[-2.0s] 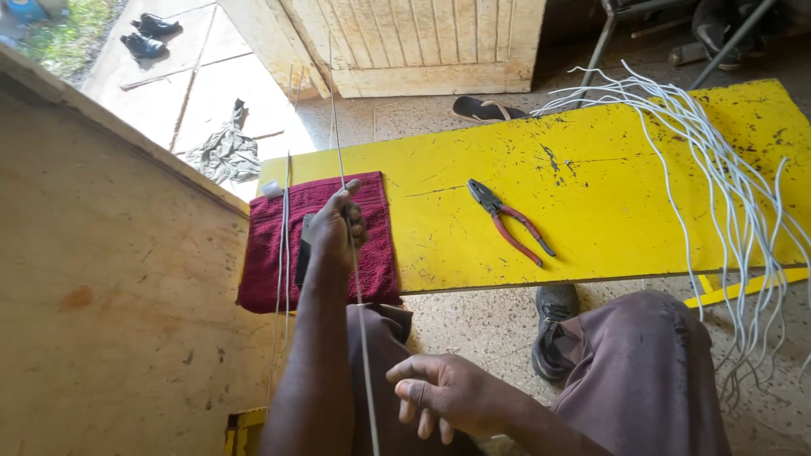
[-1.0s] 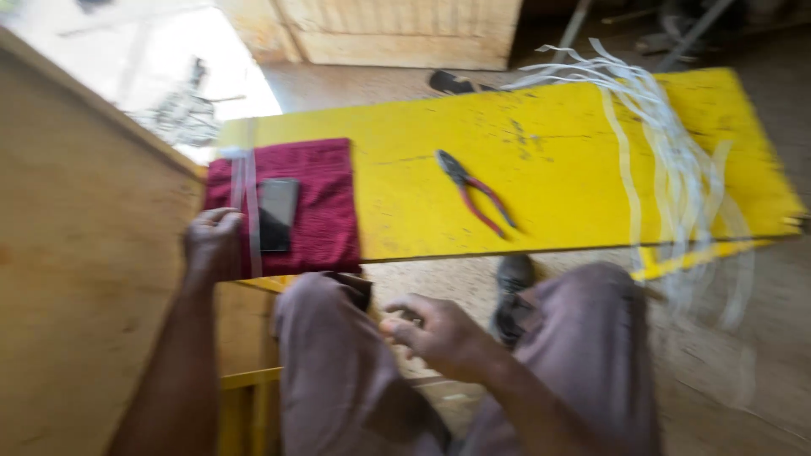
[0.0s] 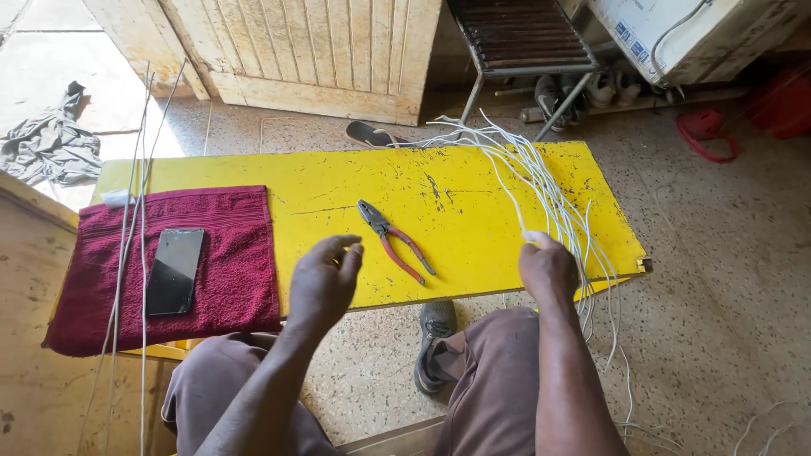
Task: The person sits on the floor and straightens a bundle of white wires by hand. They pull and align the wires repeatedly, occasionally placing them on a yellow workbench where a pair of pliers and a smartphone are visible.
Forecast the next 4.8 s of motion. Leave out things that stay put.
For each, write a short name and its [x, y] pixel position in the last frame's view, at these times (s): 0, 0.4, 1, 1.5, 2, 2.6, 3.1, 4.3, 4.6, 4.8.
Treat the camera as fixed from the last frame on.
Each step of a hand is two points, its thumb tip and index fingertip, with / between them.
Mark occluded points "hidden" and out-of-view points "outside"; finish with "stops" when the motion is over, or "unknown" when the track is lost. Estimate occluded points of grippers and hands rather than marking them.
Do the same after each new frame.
white wire: [527, 236] [528, 240] [550, 270] [579, 309] [490, 219] [448, 231] [479, 231] [472, 232] [474, 228] [473, 225]
left hand: [355, 246]/[359, 239] [369, 269]/[373, 264] [386, 273]/[393, 267] [373, 273]/[378, 270] [416, 276]/[445, 279] [418, 298]/[442, 298] [444, 323]/[448, 322] [451, 334]/[461, 341] [423, 305]/[427, 304] [419, 303]/[422, 288]
right hand: [529, 251]/[523, 236] [530, 247]/[526, 239] [555, 273]/[538, 266] [597, 329]/[580, 309] [492, 159]/[485, 147] [453, 173]/[441, 164] [487, 176]/[474, 164] [466, 175]/[456, 163] [486, 169]/[477, 153] [493, 165]/[484, 148]

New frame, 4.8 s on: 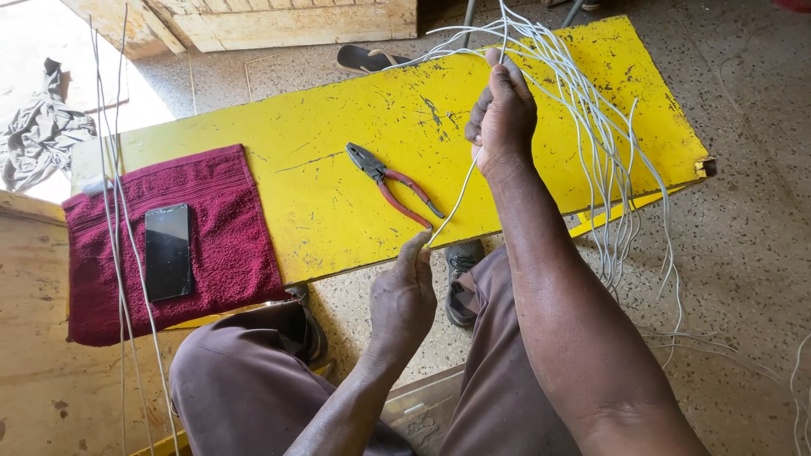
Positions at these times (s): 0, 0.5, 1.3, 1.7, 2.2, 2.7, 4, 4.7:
white wire: [478, 155] [469, 161] [477, 160] [474, 161] [466, 154] [469, 161] [456, 170] [443, 182]
left hand: [426, 253]/[429, 235] [445, 251]/[470, 257] [454, 268]/[475, 255] [457, 269]/[474, 243] [434, 248]/[449, 232] [434, 252]/[439, 219] [439, 246]/[462, 274] [434, 244]/[434, 283]
right hand: [499, 70]/[486, 49] [466, 71]/[450, 57] [483, 69]/[466, 52] [480, 76]/[465, 59] [514, 70]/[485, 86] [532, 80]/[507, 109] [470, 70]/[469, 115] [482, 74]/[453, 137]

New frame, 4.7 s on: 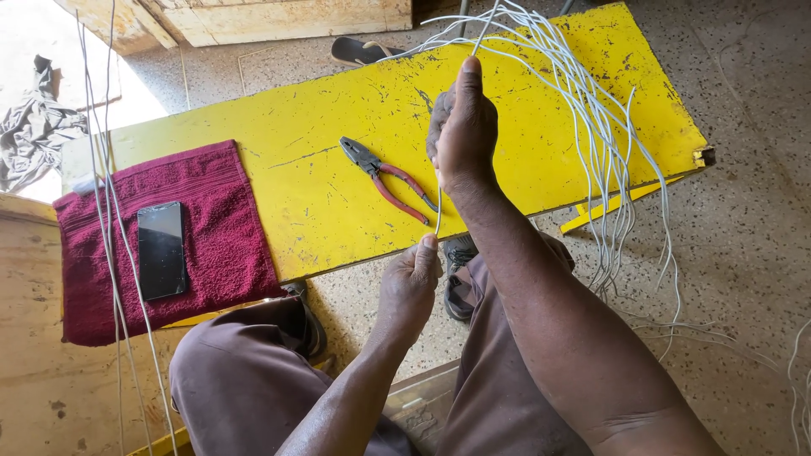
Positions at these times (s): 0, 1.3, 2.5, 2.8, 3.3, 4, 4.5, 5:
white wire: [440, 175] [459, 167] [456, 164] [462, 163] [461, 170] [450, 176] [455, 175] [457, 159]
left hand: [431, 238]/[432, 278] [441, 263]/[441, 217] [434, 249]/[447, 227] [441, 250]/[445, 212] [447, 263]/[447, 221] [437, 254]/[437, 212] [434, 263]/[440, 218] [434, 247]/[444, 220]
right hand: [477, 63]/[448, 129] [459, 66]/[437, 56] [461, 62]/[438, 51] [476, 64]/[466, 99] [441, 81]/[451, 109] [431, 87]/[434, 118] [437, 85]/[416, 98] [514, 63]/[490, 93]

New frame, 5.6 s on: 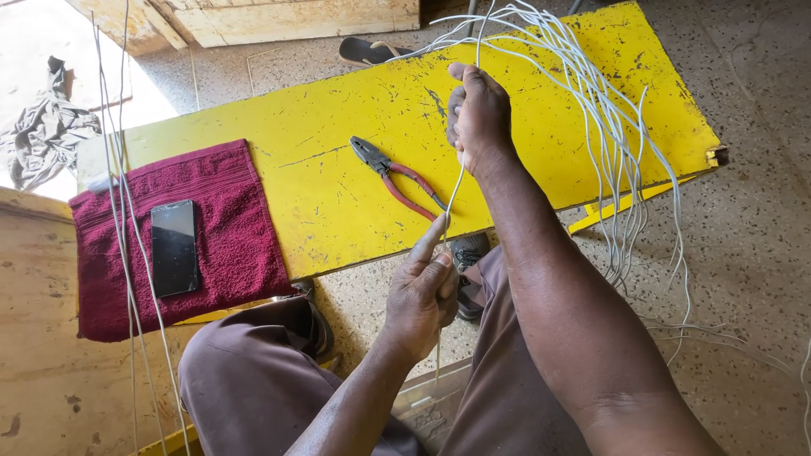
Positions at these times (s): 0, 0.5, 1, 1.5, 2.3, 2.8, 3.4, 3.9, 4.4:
white wire: [461, 170] [467, 176] [464, 170] [460, 170] [466, 173] [471, 173] [463, 176] [456, 179] [443, 187]
left hand: [447, 256]/[444, 216] [460, 270]/[457, 227] [452, 266]/[463, 236] [445, 251]/[449, 217] [457, 268]/[454, 226] [461, 271]/[478, 251] [455, 255]/[472, 231] [454, 263]/[466, 232] [438, 239]/[448, 277]
right hand: [472, 70]/[447, 66] [447, 79]/[427, 85] [468, 63]/[450, 56] [512, 58]/[487, 90] [476, 71]/[474, 97] [492, 50]/[488, 89] [481, 64]/[482, 100] [454, 65]/[464, 104] [437, 67]/[443, 113]

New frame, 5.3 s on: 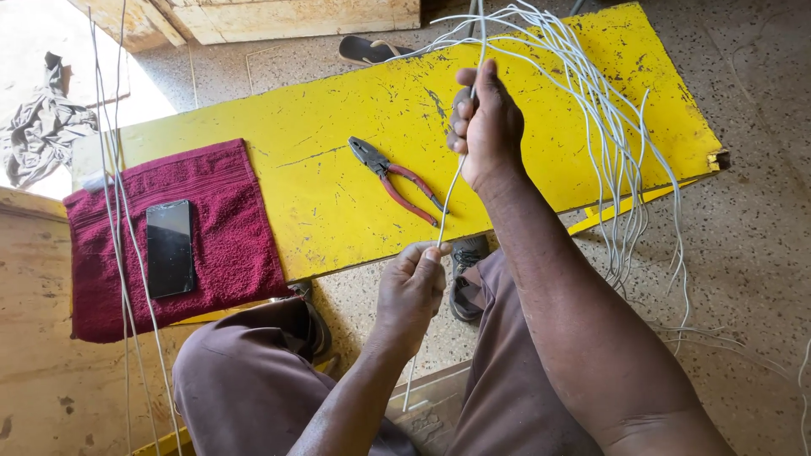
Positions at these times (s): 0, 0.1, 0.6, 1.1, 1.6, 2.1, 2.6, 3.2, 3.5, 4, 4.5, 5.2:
white wire: [456, 177] [459, 180] [464, 185] [466, 187] [468, 189] [460, 188] [463, 186] [458, 189] [462, 188] [455, 190] [463, 195] [458, 197]
left hand: [435, 250]/[452, 248] [437, 252]/[450, 250] [446, 262]/[445, 224] [451, 273]/[451, 234] [456, 279]/[459, 239] [443, 260]/[452, 232] [444, 267]/[455, 234] [434, 260]/[435, 219] [445, 270]/[446, 230] [437, 267]/[435, 222] [444, 275]/[453, 232] [452, 270]/[452, 224]
right hand: [491, 63]/[457, 77] [501, 59]/[472, 86] [507, 74]/[491, 96] [478, 69]/[470, 101] [462, 75]/[461, 105] [495, 45]/[484, 96] [503, 48]/[489, 98] [500, 68]/[489, 103] [478, 71]/[475, 106] [479, 74]/[472, 107] [452, 81]/[460, 115] [442, 83]/[450, 118]

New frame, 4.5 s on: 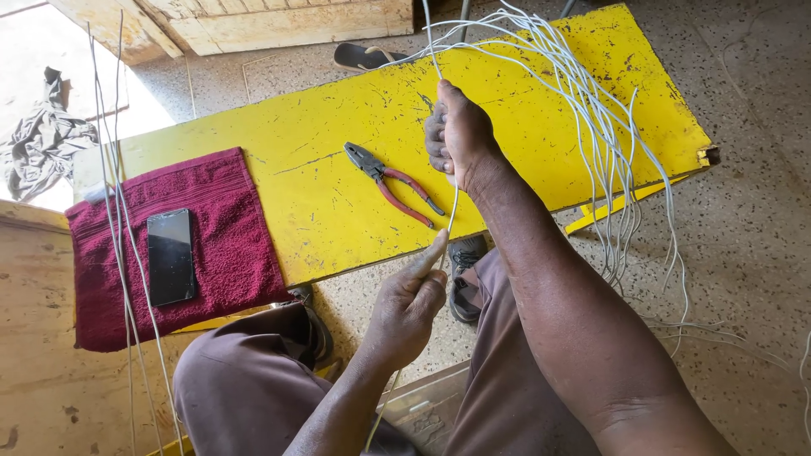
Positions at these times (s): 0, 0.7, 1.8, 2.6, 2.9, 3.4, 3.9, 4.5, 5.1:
left hand: [439, 274]/[447, 231] [446, 269]/[446, 223] [439, 270]/[442, 233] [445, 269]/[449, 224] [456, 281]/[457, 234] [438, 277]/[439, 235] [440, 270]/[460, 248] [423, 251]/[472, 267] [444, 240]/[449, 289]
right hand: [442, 83]/[451, 116] [433, 85]/[441, 120] [466, 59]/[462, 109] [472, 66]/[477, 100] [449, 73]/[460, 105] [449, 69]/[453, 111] [478, 57]/[475, 99] [457, 54]/[465, 103] [425, 58]/[441, 112]

